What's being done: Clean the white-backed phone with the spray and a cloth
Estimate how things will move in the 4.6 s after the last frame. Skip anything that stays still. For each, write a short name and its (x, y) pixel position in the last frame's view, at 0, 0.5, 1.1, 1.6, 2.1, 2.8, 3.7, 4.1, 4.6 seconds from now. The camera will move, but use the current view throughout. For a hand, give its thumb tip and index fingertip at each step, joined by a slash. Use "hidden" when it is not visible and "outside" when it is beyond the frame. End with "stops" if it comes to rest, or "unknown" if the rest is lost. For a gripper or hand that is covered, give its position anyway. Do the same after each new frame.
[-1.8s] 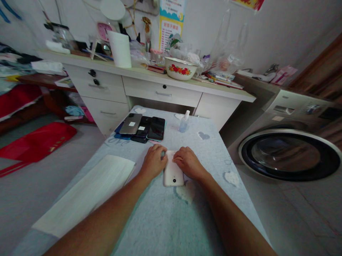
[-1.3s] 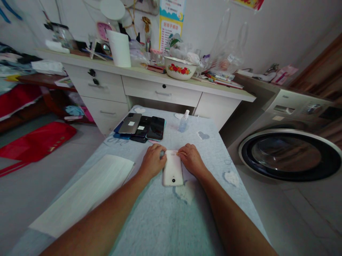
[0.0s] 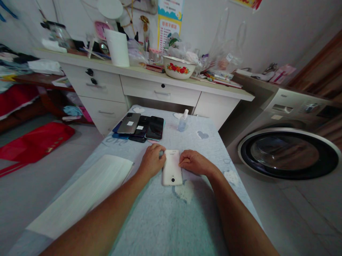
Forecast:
left hand: (163, 155)/(166, 152) (163, 155)/(166, 152) (163, 155)/(166, 152) (163, 155)/(166, 152) (164, 155)/(166, 152) (163, 155)/(162, 143) (163, 155)/(166, 151) stops
right hand: (182, 165)/(181, 166) (181, 162)/(180, 162) (177, 152)/(176, 152) (175, 153)/(173, 153) (175, 148)/(174, 150) (167, 149)/(166, 150) (180, 153)/(178, 154) (180, 160)/(179, 162) (179, 162)/(178, 163)

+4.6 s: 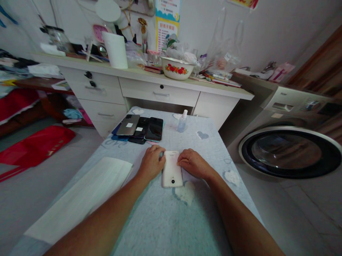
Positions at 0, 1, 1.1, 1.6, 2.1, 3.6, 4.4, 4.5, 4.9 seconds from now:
left hand: (163, 156)/(166, 152) (159, 155)/(166, 152) (159, 155)/(166, 152) (159, 155)/(165, 149) (158, 154)/(164, 148) stops
right hand: (180, 163)/(178, 164) (175, 156)/(174, 159) (174, 157)/(173, 160) (171, 152)/(171, 153) (169, 152)/(167, 153) (183, 149)/(180, 152) (166, 150)/(165, 151) (165, 151)/(163, 152) (165, 157)/(163, 161)

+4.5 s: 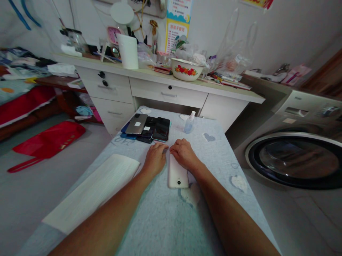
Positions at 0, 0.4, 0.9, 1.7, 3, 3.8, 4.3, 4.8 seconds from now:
left hand: (162, 154)/(168, 148) (162, 154)/(169, 149) (162, 154)/(169, 150) (169, 154)/(171, 153) (171, 156)/(172, 152) stops
right hand: (171, 151)/(169, 152) (171, 157)/(169, 161) (170, 156)/(169, 158) (170, 182)/(169, 185) (170, 184)/(169, 189) (179, 186)/(177, 190) (174, 189)/(172, 190) (179, 188)/(177, 189)

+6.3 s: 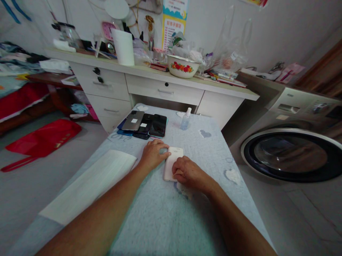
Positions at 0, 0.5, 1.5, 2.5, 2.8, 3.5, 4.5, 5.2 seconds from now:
right hand: (176, 175)/(174, 177) (174, 174)/(172, 177) (174, 172)/(173, 173) (177, 175)/(174, 179) (174, 173)/(172, 173) (182, 169)/(180, 171) (183, 151)/(181, 152) (185, 160)/(184, 161)

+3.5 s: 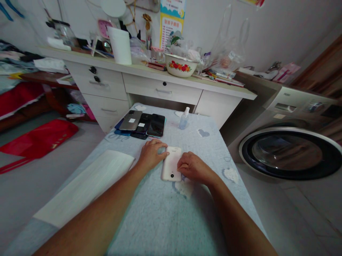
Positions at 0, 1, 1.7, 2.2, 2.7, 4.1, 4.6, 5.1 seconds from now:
orange cloth: hidden hidden (189, 172) hidden hidden hidden (178, 180) hidden
right hand: (181, 168)/(178, 171) (181, 150)/(180, 151) (183, 159)/(182, 160) (184, 172)/(182, 173) (185, 178)/(183, 181) (171, 181)/(170, 182) (180, 180)/(178, 181) (174, 176)/(173, 176)

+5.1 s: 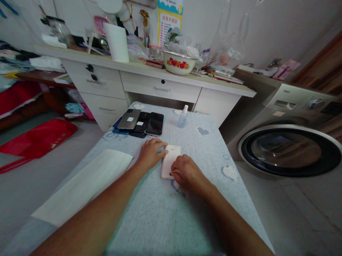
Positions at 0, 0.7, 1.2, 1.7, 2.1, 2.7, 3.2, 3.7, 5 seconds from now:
orange cloth: hidden hidden (174, 175) (178, 169) (181, 165) (185, 160) hidden hidden (189, 163)
left hand: (166, 151)/(167, 146) (166, 151)/(167, 146) (166, 151)/(167, 146) (167, 151)/(168, 145) (167, 151)/(167, 146) (167, 151)/(167, 146) (166, 151)/(167, 146) (166, 151)/(167, 145) (163, 157)/(168, 153)
right hand: (173, 174)/(172, 174) (177, 171)/(175, 170) (175, 174)/(172, 175) (178, 160)/(177, 160) (180, 146)/(179, 147) (183, 149)/(181, 151) (182, 158)/(181, 160) (183, 172)/(181, 175) (187, 153)/(187, 157)

